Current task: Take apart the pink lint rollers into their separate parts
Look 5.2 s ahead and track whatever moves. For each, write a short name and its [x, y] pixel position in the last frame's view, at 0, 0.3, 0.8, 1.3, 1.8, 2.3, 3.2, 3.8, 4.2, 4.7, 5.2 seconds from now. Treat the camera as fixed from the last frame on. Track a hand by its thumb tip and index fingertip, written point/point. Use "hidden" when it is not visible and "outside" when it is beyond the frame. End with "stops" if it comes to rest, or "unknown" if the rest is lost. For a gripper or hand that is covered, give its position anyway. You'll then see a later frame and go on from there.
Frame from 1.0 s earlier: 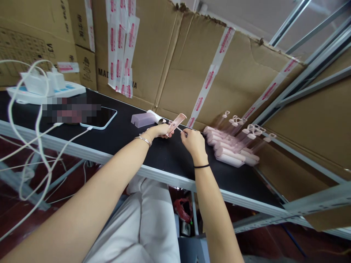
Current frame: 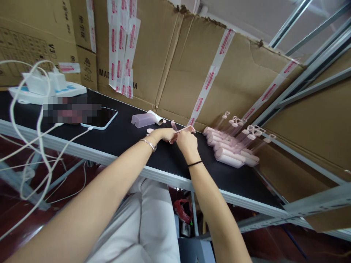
small screwdriver: [182, 131] [182, 131] [208, 123] [196, 125] [185, 127] [191, 126] [193, 124] [193, 123] [186, 127] [181, 127] [190, 129]
pink lint roller frame: [177, 124] [178, 124] [172, 120] [173, 120] [172, 121] [174, 121] [174, 122] [174, 121] [170, 116] [168, 116] [182, 135]
translucent handle with heart loop: [175, 124] [180, 125] [189, 126] [185, 125] [189, 130] [188, 129] [190, 124] [189, 127] [183, 133] [167, 132] [165, 123]
right hand: [180, 134]/[182, 136] [184, 134]/[186, 137] [206, 128]/[206, 132] [190, 129]/[189, 125] [188, 133]/[186, 136] [187, 129]/[186, 131] [187, 125]/[186, 125] [188, 126]/[186, 127] [185, 127]/[184, 131] [181, 132]/[180, 134] [188, 131]/[186, 135]

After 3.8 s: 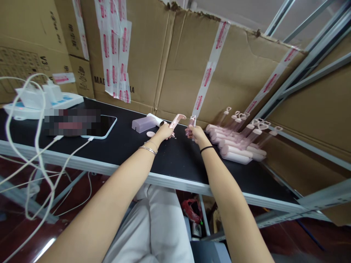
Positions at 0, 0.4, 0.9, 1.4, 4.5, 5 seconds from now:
small screwdriver: [195, 123] [188, 128] [183, 128] [192, 129] [204, 121] hidden
pink lint roller frame: [175, 123] [173, 118] [171, 118] [187, 136] [159, 117] [151, 118]
translucent handle with heart loop: [191, 128] [186, 134] [169, 135] [166, 126] hidden hidden
left hand: [175, 128]/[174, 130] [172, 122]/[173, 126] [171, 122]/[168, 120] [181, 134]/[179, 136] [152, 126]/[148, 122] [162, 133]/[158, 131]
right hand: [190, 126]/[188, 128] [187, 128]/[186, 132] [183, 133]/[183, 135] [190, 131]/[189, 135] [204, 127]/[202, 128] [259, 126]/[270, 129]

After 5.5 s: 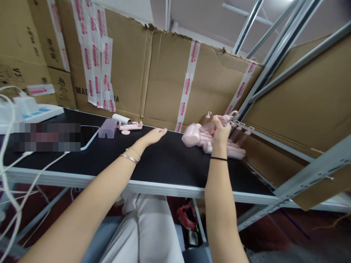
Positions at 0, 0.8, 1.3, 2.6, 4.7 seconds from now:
small screwdriver: hidden [203, 129] hidden hidden [176, 133]
pink lint roller frame: [200, 134] [183, 131] [173, 131] [171, 128] [161, 130]
translucent purple roller cover: [191, 135] [146, 130] [135, 130] stops
white adhesive roll: [191, 136] [177, 131] [167, 134] [176, 128] [166, 145]
translucent handle with heart loop: [222, 121] [197, 131] [189, 128] [158, 123] [153, 126]
left hand: [165, 130]/[165, 136] [149, 135]/[142, 124] [168, 126]/[165, 122] [176, 142]/[174, 135] [157, 130]/[155, 129]
right hand: [214, 117]/[214, 119] [196, 122]/[194, 131] [183, 123]/[184, 130] [173, 128]/[176, 132] [173, 136]/[178, 142]

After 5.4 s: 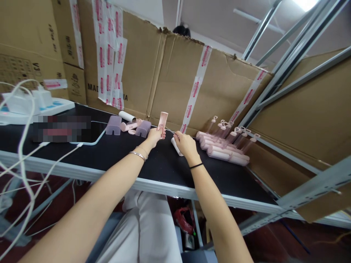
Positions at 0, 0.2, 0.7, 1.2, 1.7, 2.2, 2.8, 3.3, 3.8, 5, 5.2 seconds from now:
pink lint roller frame: [162, 123] [163, 124] [164, 128] [165, 128] [165, 129] [165, 128] [166, 128] [168, 131] [169, 132] [165, 128] [166, 129]
right hand: [175, 136]/[176, 137] [174, 137]/[176, 138] [174, 139]/[176, 142] [172, 140]/[174, 142] [171, 139]/[173, 140] [169, 140]/[170, 142] [170, 139]/[172, 142] stops

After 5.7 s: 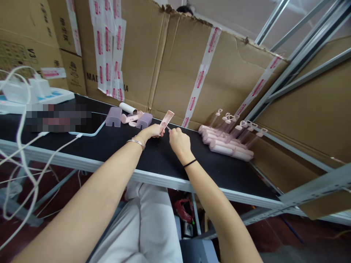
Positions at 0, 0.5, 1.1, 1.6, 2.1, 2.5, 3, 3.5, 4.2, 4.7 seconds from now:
left hand: [166, 127]/[163, 134] [168, 126]/[164, 134] [165, 121]/[163, 132] [166, 124]/[163, 134] [166, 122]/[162, 133] [163, 121]/[162, 131] unknown

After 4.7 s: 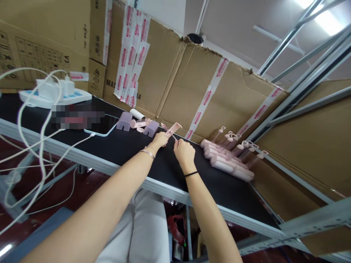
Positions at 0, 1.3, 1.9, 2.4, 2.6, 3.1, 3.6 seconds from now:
left hand: [171, 135]/[167, 141] [170, 139]/[169, 142] [167, 142]/[168, 141] [171, 136]/[168, 142] [170, 131]/[167, 141] stops

